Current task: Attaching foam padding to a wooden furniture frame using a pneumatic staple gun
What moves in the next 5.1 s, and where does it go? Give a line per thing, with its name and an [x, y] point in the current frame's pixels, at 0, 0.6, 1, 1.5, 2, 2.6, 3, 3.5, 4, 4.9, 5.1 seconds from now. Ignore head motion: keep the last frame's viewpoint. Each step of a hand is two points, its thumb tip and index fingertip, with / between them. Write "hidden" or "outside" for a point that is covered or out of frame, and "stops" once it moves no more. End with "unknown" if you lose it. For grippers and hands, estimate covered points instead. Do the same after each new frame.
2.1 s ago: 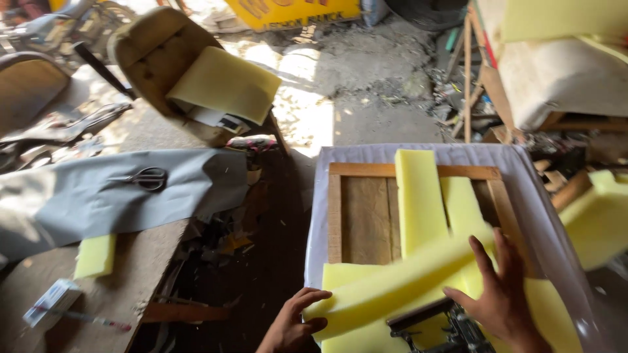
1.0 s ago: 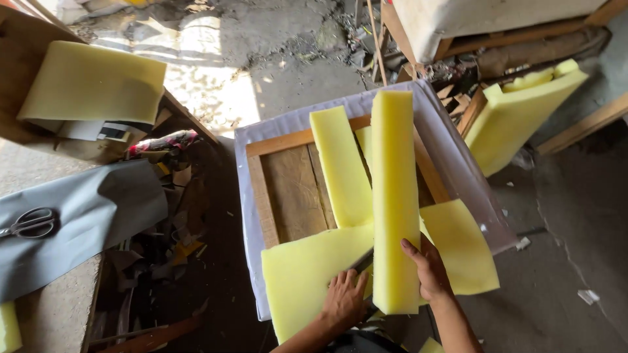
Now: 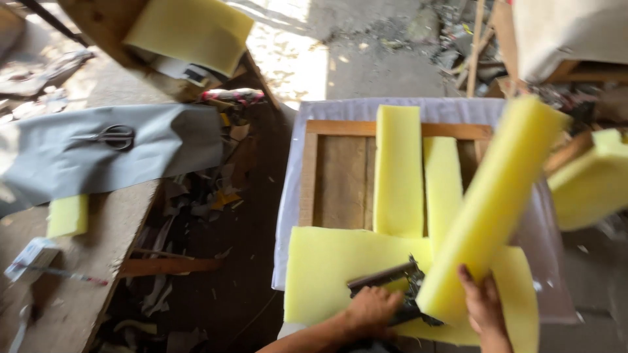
long narrow yellow foam strip: [491, 208] [465, 168] [356, 151] [321, 160] [313, 165] [315, 162] [313, 160] stops
pneumatic staple gun: [394, 292] [369, 277] [345, 268] hidden hidden [337, 289] stops
left hand: [400, 341]/[400, 294] [371, 306]/[377, 293] [341, 288]/[346, 282] [307, 228]/[306, 232] [306, 236]/[303, 237] [299, 220]/[296, 221] [300, 216]/[296, 212] [300, 222]/[297, 218] [302, 230]/[301, 228] [306, 222]/[304, 218] [305, 225]/[305, 217]
right hand: [462, 266]/[467, 253] [445, 229]/[452, 220] [357, 196]/[362, 182] [323, 189]/[346, 191] [309, 206]/[323, 191] [309, 207]/[323, 197] [309, 209]/[324, 206] [304, 212]/[329, 201] [300, 217]/[308, 190] [305, 218]/[303, 199] [308, 218]/[306, 199]

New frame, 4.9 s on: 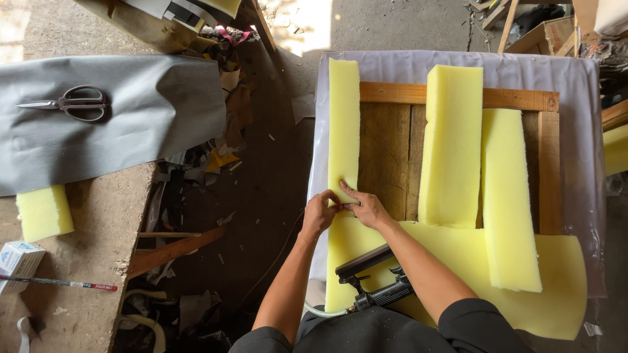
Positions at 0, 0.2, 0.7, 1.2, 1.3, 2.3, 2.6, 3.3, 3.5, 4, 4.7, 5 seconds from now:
long narrow yellow foam strip: [343, 135] [345, 133] [344, 132] [348, 127] [348, 128] [347, 130] [346, 127] [348, 124] [346, 125] [347, 130] [344, 135] [343, 130]
pneumatic staple gun: [378, 278] [378, 278] [378, 278] [378, 278] [378, 278] [343, 263] [323, 232] [332, 223] [337, 221] [350, 242] [371, 284] [371, 284]
left hand: [342, 207]/[339, 202] [341, 211]/[340, 201] [339, 208]/[337, 201] [340, 210]/[333, 199] [341, 213]/[331, 198] [340, 285]/[338, 273] [331, 250]/[328, 248] [335, 243]/[335, 244] [337, 244]/[336, 245] [346, 267]/[343, 250] [356, 251]/[359, 245] [339, 212]/[340, 208]
right hand: [343, 204]/[339, 181] [345, 203]/[341, 180] [344, 206]/[341, 183] [342, 209]/[340, 184] [342, 208]/[340, 184] [345, 209]/[341, 185] [344, 207]/[342, 184] [350, 205]/[342, 184] [352, 206]/[342, 185] [348, 206]/[341, 183] [346, 215]/[346, 183] [345, 213]/[344, 207]

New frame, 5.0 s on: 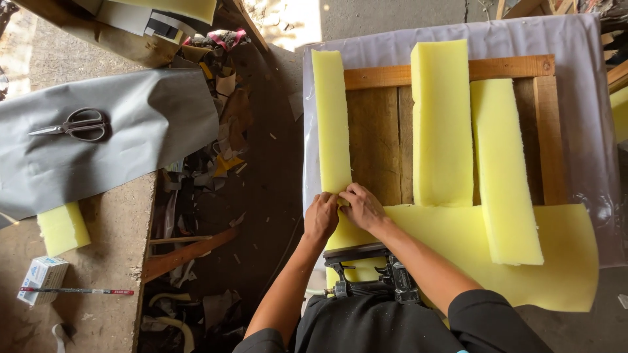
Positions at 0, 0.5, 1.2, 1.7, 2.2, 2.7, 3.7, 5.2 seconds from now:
long narrow yellow foam strip: [505, 172] [505, 172] [505, 172] [505, 172] [505, 172] [505, 172] [505, 172] [503, 158]
left hand: [335, 206]/[336, 202] [332, 206]/[335, 204] [332, 203]/[335, 201] [331, 207]/[326, 204] [328, 213]/[325, 204] [330, 210]/[329, 200] [330, 212]/[329, 210] [391, 299]/[383, 273]
right hand: [342, 207]/[341, 201] [346, 203]/[340, 199] [353, 204]/[344, 200] [346, 207]/[345, 207] [346, 212]/[339, 199] [344, 209]/[337, 196] [346, 208]/[349, 203] [488, 219]/[535, 204]

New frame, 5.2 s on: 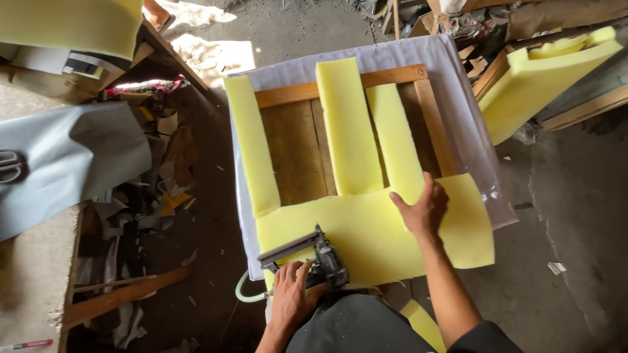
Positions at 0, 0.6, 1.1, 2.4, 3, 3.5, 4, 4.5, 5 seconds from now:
long narrow yellow foam strip: [397, 145] [430, 169] [514, 110] [431, 101] [442, 104] [447, 102] [446, 97] [441, 97] [432, 102]
pneumatic staple gun: [307, 261] [307, 258] [313, 258] [389, 233] stops
left hand: [322, 286]/[311, 262] [316, 279]/[310, 250] [325, 283]/[315, 248] [458, 166]/[430, 155] [462, 174]/[437, 156] [458, 183]/[448, 174] [457, 167]/[447, 168] [454, 165]/[445, 168] [452, 174]/[445, 173]
right hand: [391, 195]/[423, 175] [450, 220]/[465, 208] [494, 206]/[490, 189] [455, 159]/[458, 154] [455, 174]/[452, 157] [455, 170]/[451, 159] [454, 168]/[447, 162] stops

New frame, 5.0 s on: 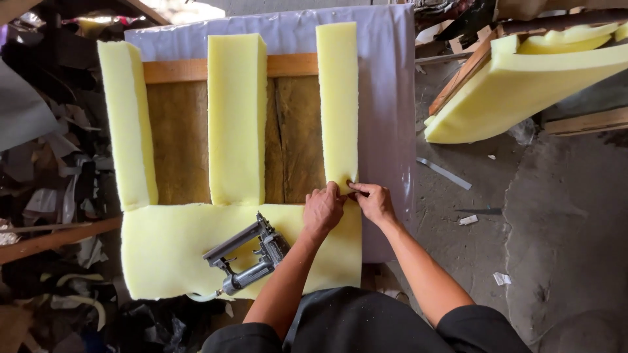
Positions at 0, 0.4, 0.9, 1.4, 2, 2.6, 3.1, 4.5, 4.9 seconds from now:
pneumatic staple gun: [247, 255] [255, 252] [278, 263] [342, 218] [350, 210] [353, 208] [291, 231] [290, 236] [290, 236]
left hand: [343, 199]/[335, 197] [270, 265]/[261, 235] [286, 285]/[275, 255] [358, 232]/[357, 235] [366, 221]/[364, 223] [365, 224]/[362, 230] [305, 257]/[288, 227] [363, 190]/[351, 196] [359, 188]/[354, 193]
right hand: [354, 194]/[347, 184] [353, 192]/[349, 183] [353, 193]/[349, 186] [352, 195]/[349, 189] [355, 197]/[350, 188] [355, 195]/[348, 186] [353, 202]/[349, 179] [357, 194]/[358, 186] [364, 191]/[361, 187]

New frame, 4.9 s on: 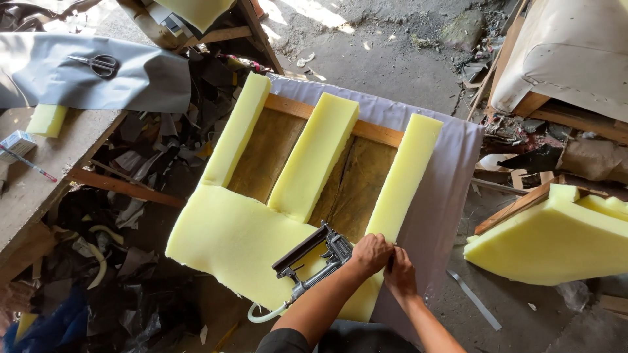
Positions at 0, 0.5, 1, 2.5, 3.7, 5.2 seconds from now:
long narrow yellow foam strip: [237, 129] [237, 129] [237, 129] [237, 129] [237, 129] [214, 149]
pneumatic staple gun: [315, 261] [315, 261] [319, 255] outside [93, 244] [86, 131]
left hand: [389, 250]/[383, 253] [382, 257]/[373, 255] [347, 279]/[337, 254] outside [57, 262]/[74, 240] [92, 136]/[75, 115]
right hand: [392, 256]/[390, 252] [379, 262]/[384, 266] [383, 256]/[403, 261] outside [215, 182]/[239, 159] [204, 139]/[231, 116]

